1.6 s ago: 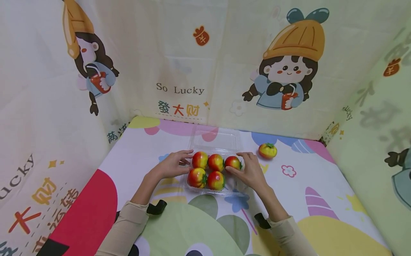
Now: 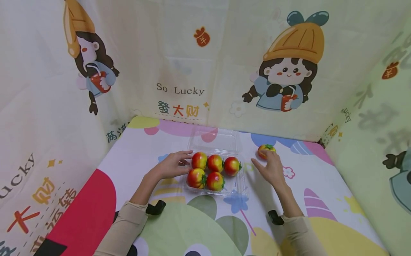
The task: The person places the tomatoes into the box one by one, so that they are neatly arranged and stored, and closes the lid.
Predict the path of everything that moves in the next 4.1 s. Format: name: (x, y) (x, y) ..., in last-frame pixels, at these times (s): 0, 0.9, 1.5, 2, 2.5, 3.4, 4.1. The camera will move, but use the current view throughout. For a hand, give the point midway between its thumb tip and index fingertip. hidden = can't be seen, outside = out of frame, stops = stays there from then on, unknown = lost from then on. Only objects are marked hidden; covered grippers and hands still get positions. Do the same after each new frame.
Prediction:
right hand: (258, 157) (266, 152) (266, 149) (266, 151) (269, 151) (270, 152) (267, 155)

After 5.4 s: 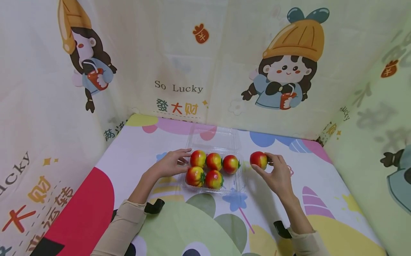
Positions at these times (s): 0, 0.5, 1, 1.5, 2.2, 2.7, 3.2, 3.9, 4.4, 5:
red and yellow tomato: (259, 161) (256, 162) (251, 165) (243, 169) (234, 176) stops
left hand: (190, 162) (190, 162) (190, 162) (190, 162) (190, 162) (190, 162) (190, 160) (187, 152) (186, 145) (185, 135)
right hand: (260, 162) (257, 164) (252, 166) (243, 171) (233, 178) (231, 184) (234, 180) (241, 167) (243, 156) (244, 147)

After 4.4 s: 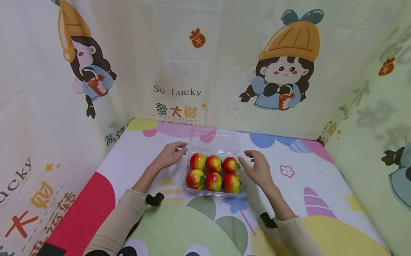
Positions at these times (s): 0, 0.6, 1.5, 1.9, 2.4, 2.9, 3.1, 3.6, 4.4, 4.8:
clear plastic clamshell box: (214, 169) (214, 169) (214, 169) (215, 166) (216, 162) (216, 161) (216, 161) (217, 164) (217, 167) (217, 167)
left hand: (186, 148) (185, 138) (184, 135) (187, 133) (189, 125) (187, 121) (186, 122) (185, 127) (184, 148) (186, 158)
right hand: (242, 157) (243, 148) (239, 143) (239, 141) (243, 134) (249, 131) (250, 132) (256, 136) (255, 154) (253, 161)

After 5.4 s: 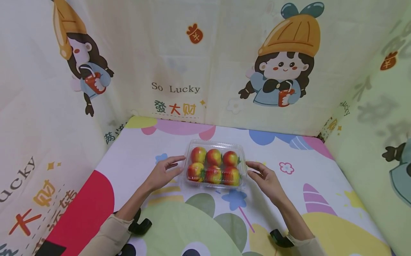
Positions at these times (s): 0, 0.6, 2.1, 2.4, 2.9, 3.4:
left hand: (183, 165) (183, 170) (183, 185) stops
right hand: (248, 170) (246, 177) (244, 192) stops

